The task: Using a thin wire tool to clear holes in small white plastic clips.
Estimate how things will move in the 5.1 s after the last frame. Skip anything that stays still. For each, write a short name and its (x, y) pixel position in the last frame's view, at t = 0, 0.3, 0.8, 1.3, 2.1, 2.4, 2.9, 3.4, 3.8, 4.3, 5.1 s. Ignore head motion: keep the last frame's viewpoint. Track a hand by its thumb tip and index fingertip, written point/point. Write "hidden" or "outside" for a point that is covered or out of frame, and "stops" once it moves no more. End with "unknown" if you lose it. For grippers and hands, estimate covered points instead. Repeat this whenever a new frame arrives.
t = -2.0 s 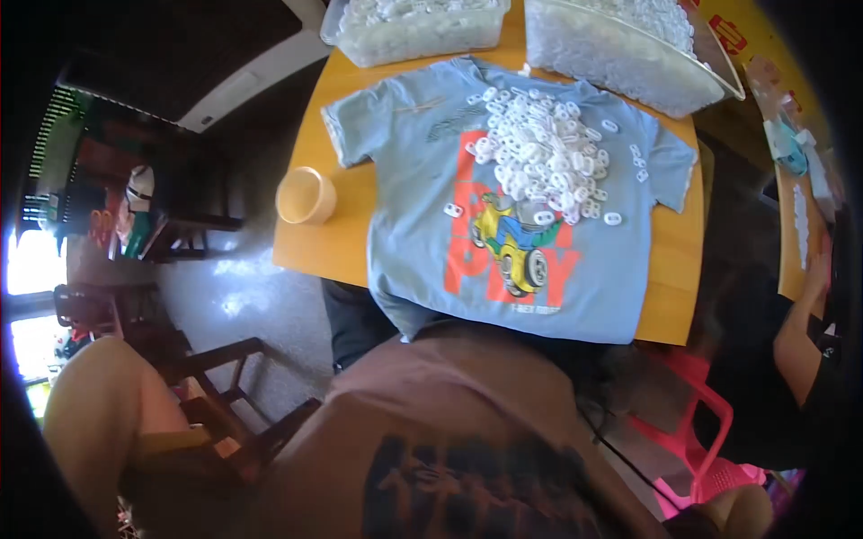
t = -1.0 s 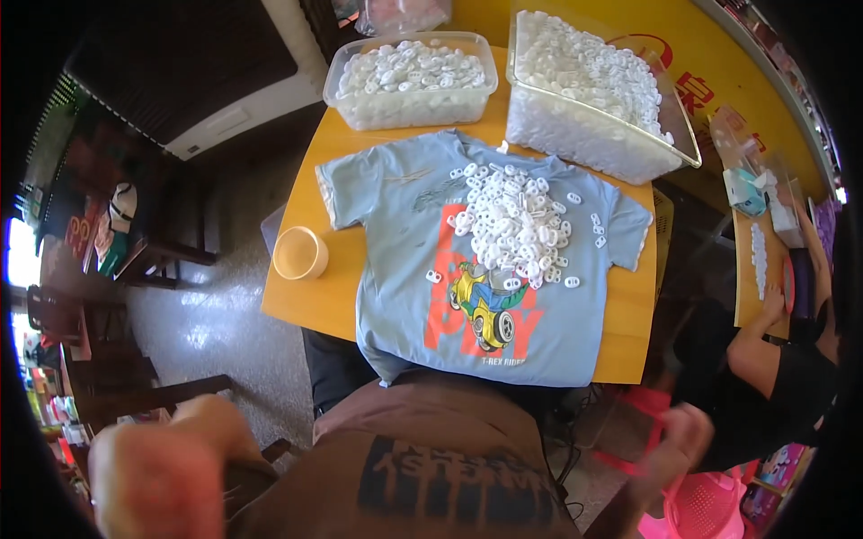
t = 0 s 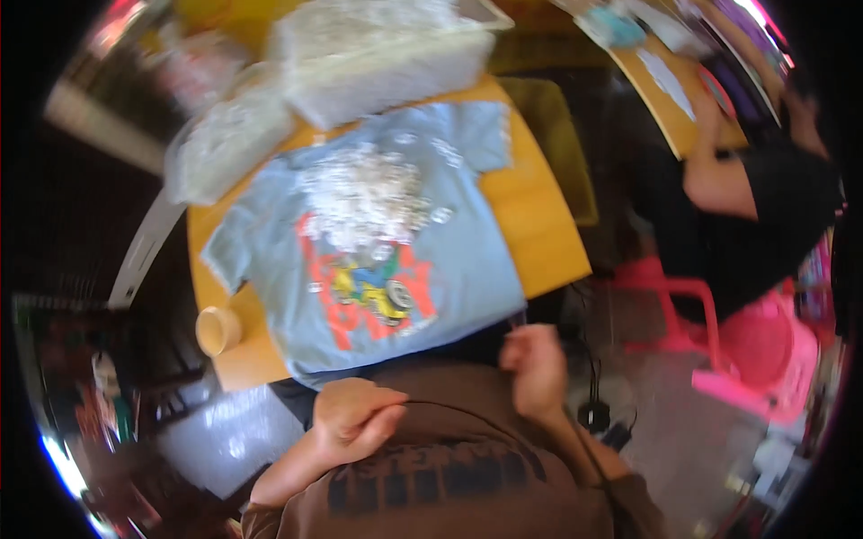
white two-hole plastic clip insert: hidden hidden hidden hidden hidden hidden hidden hidden (392, 371) (373, 360) (357, 356)
white oval plastic clip shell: (441, 216) (441, 216) (441, 216) (441, 216) (441, 216) (441, 216) (441, 216) (445, 225) (424, 284) (445, 246) (445, 246)
left hand: (401, 410)/(401, 402) (410, 407)/(410, 402) (454, 403)/(454, 400) (565, 447)/(588, 432) (652, 407)/(655, 396) (391, 409)/(424, 395) (412, 391)/(432, 375) (409, 382)/(421, 367) (382, 371)/(395, 362) (363, 366)/(368, 350) (345, 354)/(356, 349)
right hand: (538, 328)/(514, 340) (405, 394)/(413, 387) (414, 397)/(417, 388) (400, 346)/(403, 351) (402, 434)/(407, 430) (427, 438)/(429, 429) (470, 216)/(468, 203) (458, 226)/(458, 219) (430, 292)/(425, 278) (405, 347)/(397, 332) (367, 354)/(358, 346)

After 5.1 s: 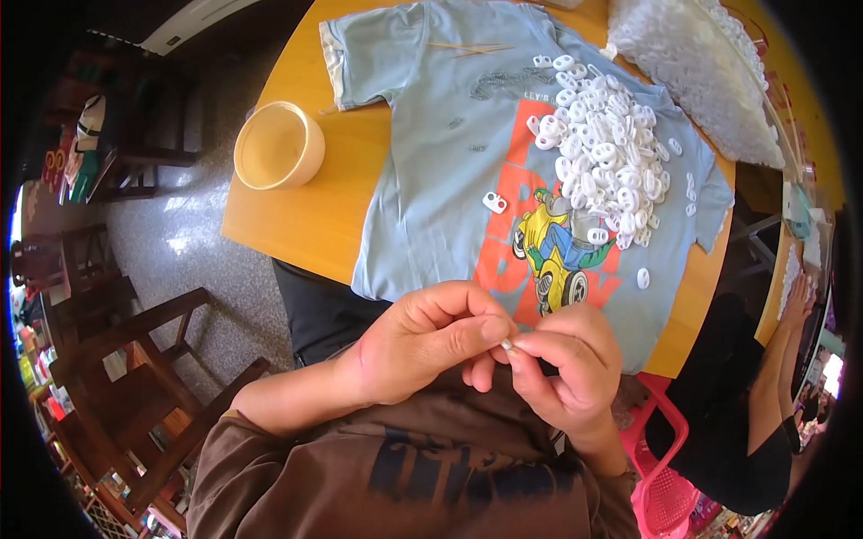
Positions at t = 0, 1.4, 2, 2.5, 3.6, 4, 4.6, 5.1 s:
white two-hole plastic clip insert: (507, 344) hidden (463, 245) (493, 312) (494, 329) (500, 330) (496, 331) (495, 339)
small metal spring: hidden (481, 142) (499, 213) (517, 312) (506, 331) (516, 332) (511, 331) (507, 338)
left hand: (494, 330)/(506, 329) (449, 270)/(466, 249) (450, 258)/(458, 229) (482, 322)/(482, 296) (484, 341)/(480, 319) (479, 340)/(488, 304) (482, 339)/(490, 315) (472, 341)/(483, 323)
right hand: (516, 346)/(526, 338) (501, 156)/(500, 145) (512, 161)/(516, 156) (537, 304)/(550, 280) (523, 345)/(543, 327) (524, 343)/(532, 315) (518, 340)/(516, 321) (515, 348)/(524, 329)

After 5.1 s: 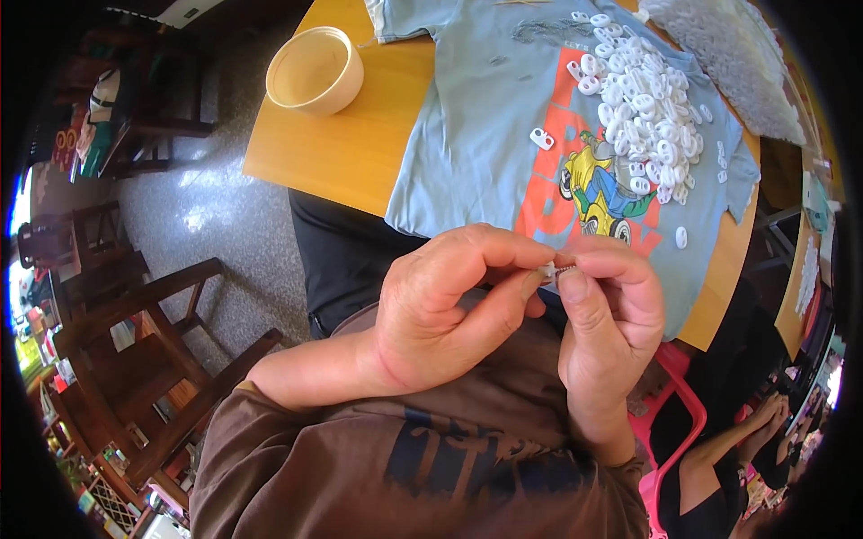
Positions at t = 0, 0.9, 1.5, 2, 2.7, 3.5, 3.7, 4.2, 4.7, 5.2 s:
white two-hole plastic clip insert: (547, 274) (549, 281) (548, 281) (547, 284) (546, 288) (541, 282) (543, 284) (534, 281) (531, 264) (532, 258)
white oval plastic clip shell: (639, 185) (639, 185) (639, 185) (639, 185) (639, 185) (639, 185) (639, 185) (639, 185) (639, 185) (631, 201)
small metal spring: (562, 269) (561, 278) (560, 279) (558, 283) (556, 287) (559, 283) (559, 284) (552, 274) (545, 263) (545, 256)
left hand: (520, 277)/(535, 252) (524, 285)/(540, 264) (523, 287)/(538, 266) (524, 283)/(542, 269) (527, 292)/(542, 274) (527, 288)/(537, 265) (528, 291)/(538, 268) (522, 291)/(536, 272) (516, 266)/(523, 245) (517, 257)/(521, 241)
right hand: (571, 282)/(581, 259) (570, 285)/(575, 260) (566, 287)/(567, 270) (558, 282)/(559, 276) (558, 293)/(560, 281) (559, 302)/(567, 269) (560, 293)/(566, 270) (550, 289)/(549, 284) (645, 214)/(660, 194) (632, 213)/(647, 205)

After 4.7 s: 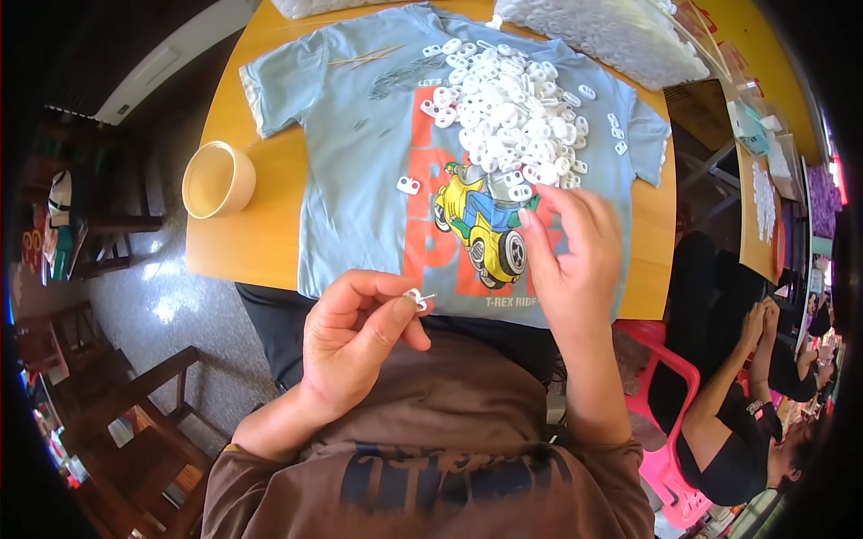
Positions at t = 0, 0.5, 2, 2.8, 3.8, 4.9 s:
white two-hole plastic clip insert: (415, 300) (416, 296) (428, 304) (389, 259) (368, 216) (368, 216)
white oval plastic clip shell: (519, 193) (514, 209) (467, 294) (487, 281) (505, 250) (497, 259)
small metal spring: (429, 296) (428, 290) (446, 302) (408, 252) (378, 217) (378, 217)
left hand: (403, 306)/(405, 286) (402, 298)/(404, 283) (425, 313)/(426, 289) (392, 262)/(388, 244) (363, 207)/(360, 195) (342, 60)/(350, 60)
right hand: (530, 218)/(539, 193) (523, 219)/(532, 207) (487, 291)/(473, 272) (506, 279)/(491, 261) (524, 251)/(512, 236) (512, 264)/(507, 247)

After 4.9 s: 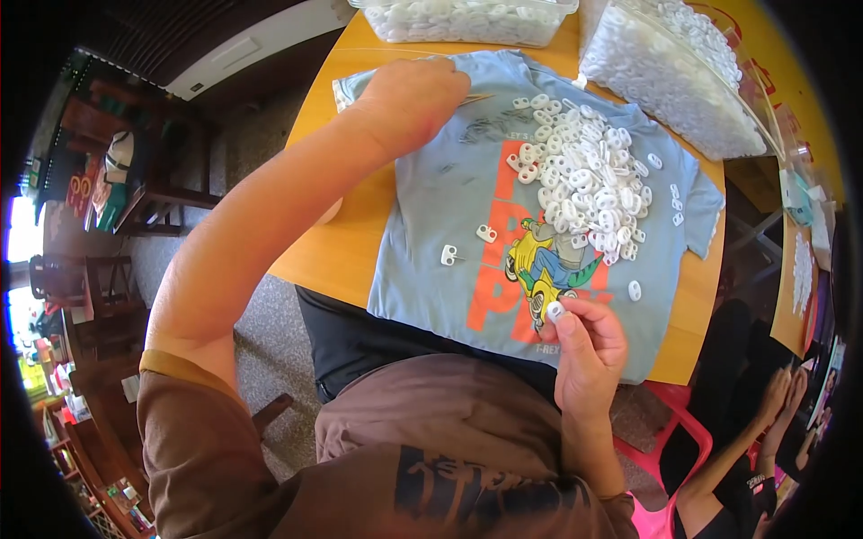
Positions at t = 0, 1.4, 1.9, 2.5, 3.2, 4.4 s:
white oval plastic clip shell: (556, 313) (579, 325) (577, 320) (568, 332) (562, 335) (559, 327)
left hand: (437, 95)/(443, 95) (506, 357)/(520, 349) (506, 351)/(521, 344) (515, 352)/(523, 344) (504, 349)/(512, 343) (499, 349)/(509, 341)
right hand: (567, 319)/(565, 302) (597, 334)/(586, 306) (594, 329)/(584, 302) (574, 350)/(583, 324) (568, 351)/(579, 328) (571, 336)/(570, 317)

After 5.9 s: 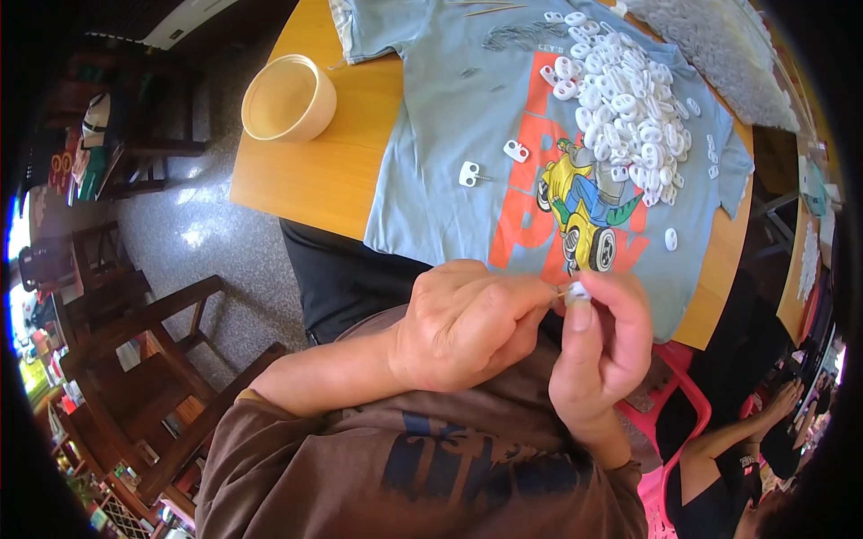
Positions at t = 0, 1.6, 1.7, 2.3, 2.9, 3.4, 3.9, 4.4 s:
white two-hole plastic clip insert: (469, 174) (469, 174) (469, 174) (469, 174) (469, 174) (473, 178) (526, 255) (547, 301)
white oval plastic clip shell: (577, 292) (595, 285) (593, 281) (586, 267) (586, 266) (584, 266) (598, 277) (585, 293)
small metal spring: (485, 178) (485, 178) (485, 178) (485, 178) (485, 178) (512, 212) (543, 254) (564, 298)
wooden toothpick: (560, 294) (492, 149) (482, 130) (481, 110) (471, 123) stops
left hand: (531, 291)/(547, 284) (495, 178)/(510, 161) (484, 150)/(495, 134) (453, 126)/(468, 104) (453, 183)/(466, 158) (459, 182)/(462, 165) (513, 251)/(514, 231) (537, 304)/(540, 278)
right hand: (576, 298)/(583, 270) (604, 297)/(617, 270) (603, 294)/(614, 268) (595, 276)/(601, 253) (599, 276)/(599, 254) (596, 276)/(597, 254) (621, 287)/(611, 254) (601, 308)/(601, 272)

